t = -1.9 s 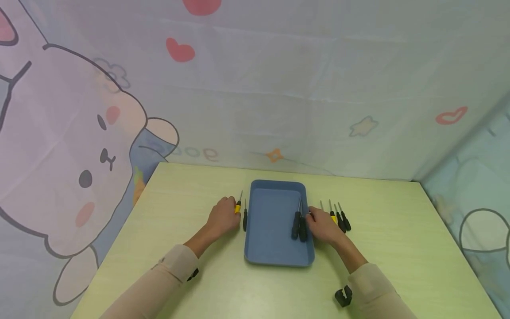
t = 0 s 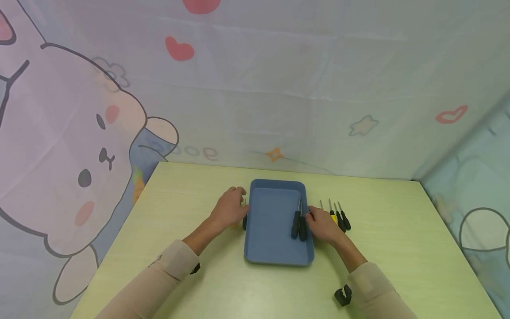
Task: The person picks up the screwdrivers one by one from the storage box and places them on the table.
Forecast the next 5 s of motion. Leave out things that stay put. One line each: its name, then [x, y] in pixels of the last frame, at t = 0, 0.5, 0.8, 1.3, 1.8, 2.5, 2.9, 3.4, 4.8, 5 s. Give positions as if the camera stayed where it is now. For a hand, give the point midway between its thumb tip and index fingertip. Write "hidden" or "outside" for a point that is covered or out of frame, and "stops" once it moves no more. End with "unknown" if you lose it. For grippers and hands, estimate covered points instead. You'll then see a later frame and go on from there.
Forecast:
left hand: [246, 198] [255, 198] [260, 199] [266, 201] [275, 204] [285, 207] [288, 209] [291, 211] [292, 219] [293, 219]

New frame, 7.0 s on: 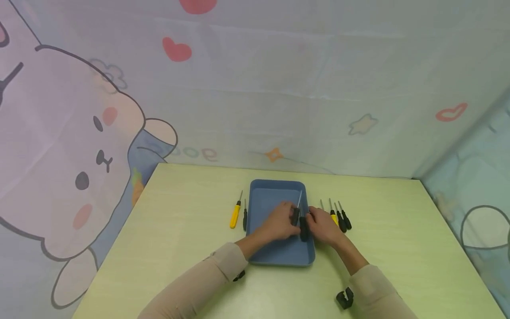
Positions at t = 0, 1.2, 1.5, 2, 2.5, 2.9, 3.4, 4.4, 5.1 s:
black-handled screwdriver: [296, 214] [287, 204] [284, 203] [275, 200] [268, 198] [258, 193] [248, 191] [230, 195] [227, 202]
left hand: [293, 215] [286, 203] [281, 202] [274, 200] [266, 197] [257, 192] [248, 191] [232, 194] [228, 200]

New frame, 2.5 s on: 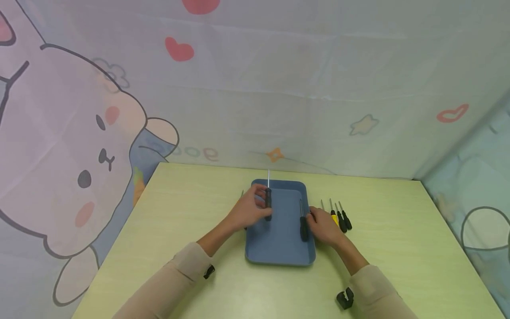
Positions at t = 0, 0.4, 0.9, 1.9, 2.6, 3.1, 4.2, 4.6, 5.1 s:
black-handled screwdriver: [269, 198] [259, 193] [248, 191] [231, 195] [228, 201] [228, 204] stops
left hand: [267, 196] [258, 192] [249, 190] [233, 193] [229, 200] [230, 204] stops

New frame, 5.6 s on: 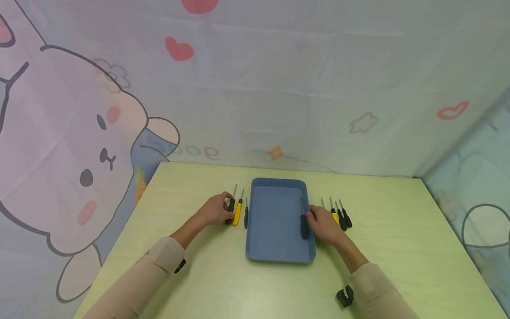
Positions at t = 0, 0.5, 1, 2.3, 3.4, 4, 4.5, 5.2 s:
left hand: [233, 204] [232, 200] [234, 190] [250, 182] [275, 196] [286, 206] [293, 211] [298, 216]

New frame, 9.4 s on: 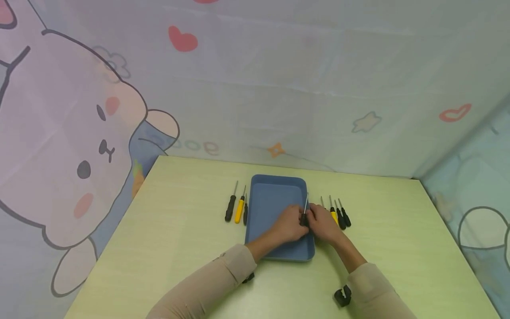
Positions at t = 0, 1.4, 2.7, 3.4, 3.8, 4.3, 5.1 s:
black-handled screwdriver: [304, 218] [285, 203] [259, 191] [242, 186] [235, 186] [228, 187] [218, 196]
left hand: [299, 217] [283, 201] [258, 188] [242, 184] [236, 184] [229, 184] [221, 193]

